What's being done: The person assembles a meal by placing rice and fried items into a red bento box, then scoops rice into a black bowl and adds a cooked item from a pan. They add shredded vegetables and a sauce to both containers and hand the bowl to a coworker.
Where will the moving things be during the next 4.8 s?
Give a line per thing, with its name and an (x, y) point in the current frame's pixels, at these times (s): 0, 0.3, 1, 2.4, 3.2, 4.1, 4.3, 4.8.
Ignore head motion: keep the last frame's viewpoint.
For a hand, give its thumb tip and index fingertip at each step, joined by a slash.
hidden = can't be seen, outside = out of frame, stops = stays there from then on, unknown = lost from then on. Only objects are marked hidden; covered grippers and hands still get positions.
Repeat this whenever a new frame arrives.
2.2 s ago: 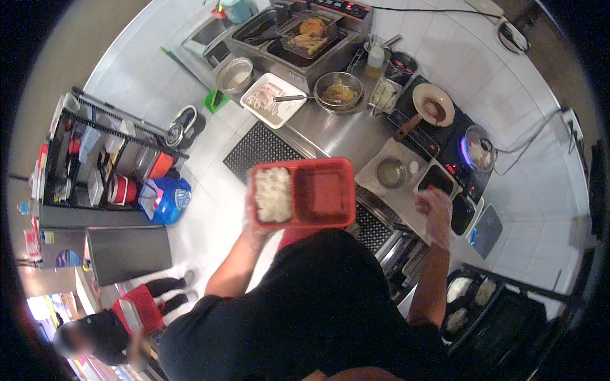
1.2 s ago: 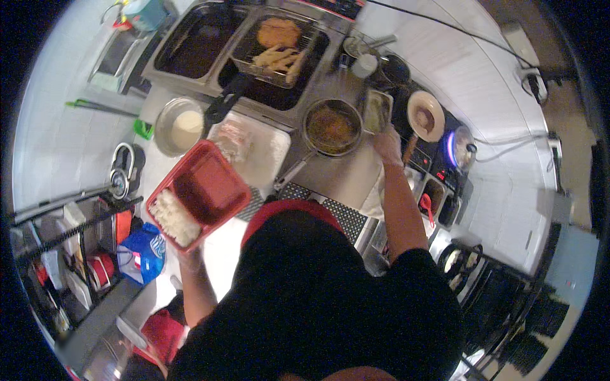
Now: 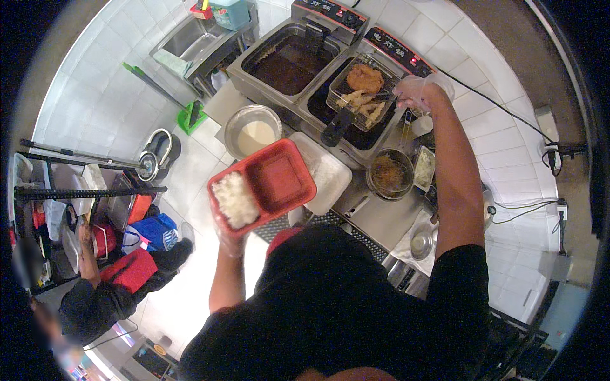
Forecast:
red bento box with rice: (262, 188) (268, 173) (268, 165) (269, 161) (265, 161) (260, 170) stops
metal tongs: (383, 106) (408, 87) (374, 83) (379, 79) (383, 59) (382, 95) (377, 84) (390, 72)
tempura shrimp: hidden (374, 82) (283, 152) (286, 150) (285, 151) (281, 163) stops
tempura shrimp: hidden hidden hidden (275, 160) (272, 160) (264, 168) stops
tempura shrimp: hidden hidden hidden hidden (342, 60) (277, 160) stops
tempura shrimp: hidden hidden hidden (340, 95) (340, 95) (340, 95) (346, 91) (305, 77)
left hand: (215, 199)/(224, 174) (210, 168)/(234, 154) (210, 169)/(230, 147) (215, 163)/(235, 146) (211, 173)/(232, 141) (210, 172)/(224, 157) (201, 175)/(223, 155) (207, 170)/(225, 157)
right hand: (394, 102)/(397, 99) (433, 92)/(434, 96) (407, 94)/(418, 99) (392, 85)/(402, 79) (413, 75)/(411, 60) (396, 99)/(399, 98) (393, 84)/(397, 78) (419, 79)/(416, 64)

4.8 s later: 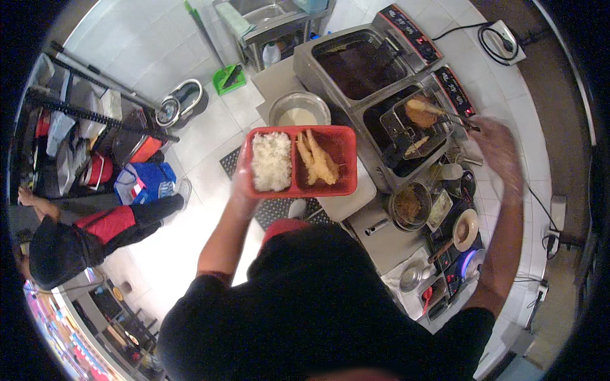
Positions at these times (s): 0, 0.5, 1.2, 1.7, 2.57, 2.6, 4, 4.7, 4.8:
red bento box with rice: (301, 162) (301, 169) (297, 170) (298, 169) (292, 162) (293, 162) (304, 146) (307, 153) (307, 153)
metal tongs: (454, 118) (356, 164) (372, 166) (393, 139) (446, 137) (440, 138) (363, 151) (377, 142) (377, 143)
tempura shrimp: (323, 159) (320, 171) (318, 171) (322, 169) (312, 163) (313, 163) (332, 147) (331, 153) (331, 153)
tempura shrimp: (307, 159) (307, 169) (301, 169) (301, 166) (294, 162) (295, 162) hidden hidden hidden
tempura shrimp: (318, 159) (317, 168) (313, 169) (314, 168) (305, 162) (306, 162) (326, 142) (324, 151) (324, 151)
tempura shrimp: (424, 107) (301, 166) (328, 165) (325, 151) (322, 155) (323, 155) (340, 137) (319, 153) (316, 156)
tempura shrimp: (416, 146) (416, 146) (416, 146) (416, 146) (416, 146) (416, 146) (310, 144) (309, 152) (309, 152)
left hand: (247, 139)/(271, 134) (245, 142)/(272, 137) (244, 144)/(269, 138) (243, 144)/(268, 137) (238, 149)/(256, 137) (238, 149)/(257, 137) (255, 128)/(282, 120) (250, 134)/(276, 127) (250, 134)/(276, 126)
right hand: (474, 134)/(475, 120) (410, 161)/(388, 146) (408, 182)/(413, 158) (437, 153)/(439, 141) (461, 141)/(466, 137) (456, 143)/(460, 137) (391, 175)/(400, 153) (410, 157)/(417, 137) (410, 156)/(419, 141)

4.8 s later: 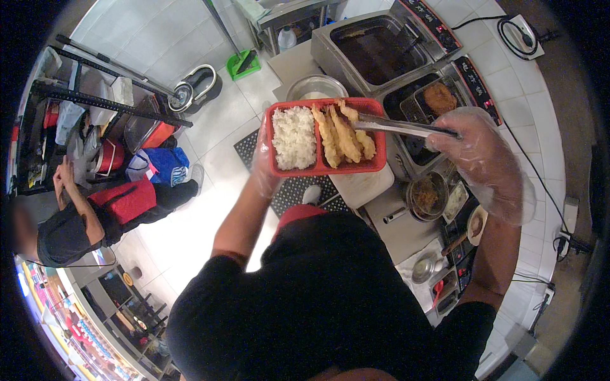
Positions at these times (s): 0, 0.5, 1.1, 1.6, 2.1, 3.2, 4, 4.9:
red bento box with rice: (325, 137) (326, 139) (324, 143) (305, 148) (289, 153) (317, 188) (370, 214) (428, 234)
metal tongs: (402, 128) (404, 132) (412, 124) (450, 125) (443, 128) stops
tempura shrimp: (343, 135) (344, 138) (342, 143) (315, 147) (295, 154) (325, 187) (381, 213) hidden
tempura shrimp: (357, 129) (358, 132) (357, 142) (331, 145) (310, 153) (339, 188) (392, 213) (446, 246)
tempura shrimp: (326, 136) (326, 139) (323, 144) (292, 150) (277, 156) (304, 188) (352, 199) (403, 195)
wire skimmer: (426, 196) (426, 196) (426, 196) (426, 196) (426, 196) (423, 191) (431, 195) (443, 218)
fried vegetable fritter: (425, 196) (425, 196) (425, 196) (425, 196) (425, 196) (418, 188) (429, 184) (433, 218)
left hand: (267, 116)/(293, 109) (271, 115)/(297, 111) (268, 125)/(294, 114) (255, 127)/(284, 121) (263, 142)/(277, 129) (276, 171)/(299, 156) (331, 212)/(348, 187) (413, 236)/(419, 210)
right hand: (433, 144)/(442, 128) (430, 145)/(437, 132) (449, 131)/(456, 123) (455, 138)/(463, 142) (399, 222)/(388, 222) (421, 233)/(424, 234) (426, 248)/(421, 249) (455, 290)/(464, 276)

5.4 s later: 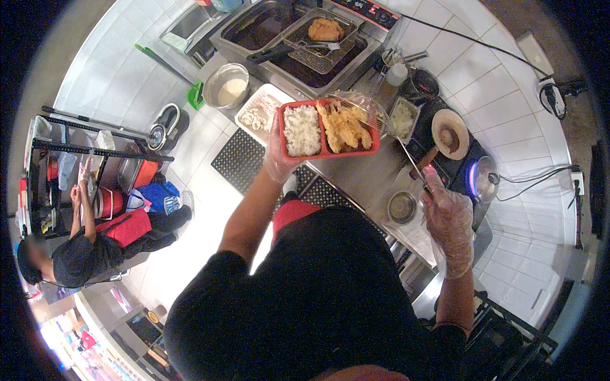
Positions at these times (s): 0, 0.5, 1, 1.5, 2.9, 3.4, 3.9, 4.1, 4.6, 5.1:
red bento box with rice: (328, 129) (324, 126) (313, 119) (292, 107) (330, 353) outside outside outside outside outside
tempura shrimp: (363, 135) (361, 134) (356, 132) (339, 131) hidden hidden hidden hidden hidden hidden
tempura shrimp: (329, 129) (326, 128) (321, 123) (308, 119) hidden hidden hidden hidden hidden hidden
wire skimmer: (364, 112) (360, 108) (349, 108) (385, 92) (361, 97) stops
fried vegetable fritter: (346, 126) (343, 124) (336, 123) (320, 114) (330, 348) (317, 380) outside outside outside outside
black bowl of rice: (453, 300) (453, 300) (453, 300) (453, 300) (453, 300) (453, 300) (452, 274) (452, 264) (433, 261) (391, 307)
left hand: (284, 116)/(305, 107) (281, 112)/(304, 104) (274, 104)/(301, 99) (265, 91)/(297, 94) (362, 299)/(357, 311) (404, 295)/(397, 290) (454, 253)/(452, 253) (445, 243)/(442, 246) (414, 238)/(416, 236) (381, 275)/(380, 272)
right hand: (427, 197)/(430, 168) (424, 193)/(425, 169) (413, 195)/(417, 172) (411, 188)/(417, 178) (312, 350)/(326, 342) (302, 370)/(304, 368) (297, 378)/(299, 376) (290, 376)/(291, 375) (286, 377)/(287, 375) (299, 375)/(299, 369)

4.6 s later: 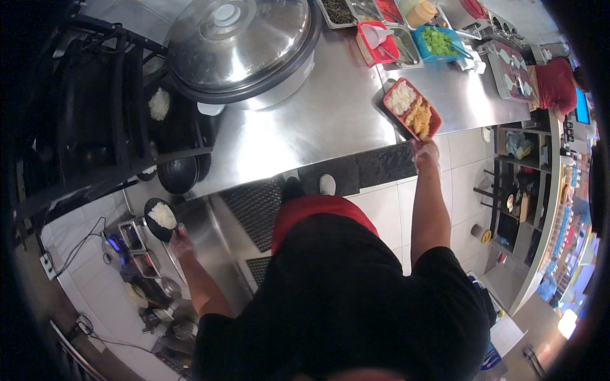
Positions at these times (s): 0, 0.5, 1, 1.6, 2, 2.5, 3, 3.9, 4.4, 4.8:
black bowl of rice: (161, 219) (207, 216) (215, 196) (211, 195) (221, 179) (312, 136) (344, 118) (313, 161) (159, 182) (145, 157)
black bowl of rice: (148, 170) (148, 170) (148, 170) (148, 170) (148, 170) (148, 170) (148, 170) (149, 162) (157, 239) (154, 252)
left hand: (179, 231)/(178, 226) (211, 241)/(214, 234) (215, 217)/(216, 214) (214, 219)/(215, 215) (221, 205)/(221, 202) (299, 155)/(292, 154) (316, 160)/(314, 163) (169, 155)/(176, 153) (191, 239)/(186, 234) (189, 248)/(190, 242)
right hand: (423, 135)/(420, 133) (402, 135)/(396, 137) (391, 174)/(385, 179) (387, 178)/(384, 181) (385, 181)/(382, 182) (393, 191)/(391, 193) (392, 193)/(391, 194) (341, 179)/(337, 178) (178, 198)/(179, 191) (181, 220)/(186, 208)

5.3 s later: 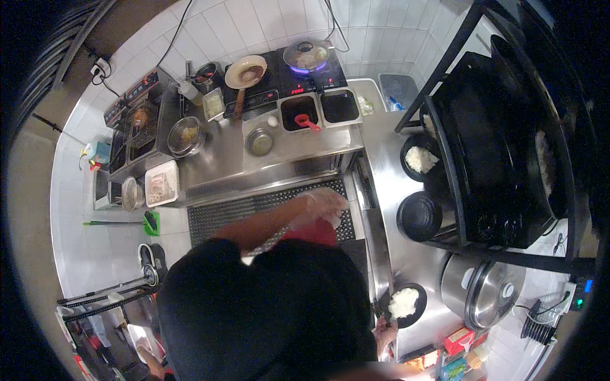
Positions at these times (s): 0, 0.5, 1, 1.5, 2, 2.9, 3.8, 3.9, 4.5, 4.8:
black bowl of rice: (406, 305) (427, 312) stops
glass pan lid: (306, 54) (306, 54) (311, 58) (258, 59) (251, 75) stops
black-handled frying pan with food: (307, 57) (307, 57) (307, 57) (307, 57) (304, 57) (361, 66) (419, 316) (418, 324) (415, 361) (419, 359)
left hand: (338, 212)/(342, 207) (295, 70)/(292, 72) (312, 53)/(308, 51) (257, 54)/(250, 55) (251, 70)/(245, 71) (331, 94)/(338, 92) (324, 241)/(320, 244) (323, 249)/(317, 251) (305, 242)/(295, 242) (323, 247)/(314, 246)
right hand: (394, 317)/(391, 314) (399, 316)/(390, 313) (374, 271)/(368, 274) (353, 121)/(362, 124) (325, 93)/(327, 89) (372, 136)/(377, 140) (367, 337)/(364, 337) (367, 346)/(365, 346) (372, 360)/(369, 361) (377, 359)/(374, 359)

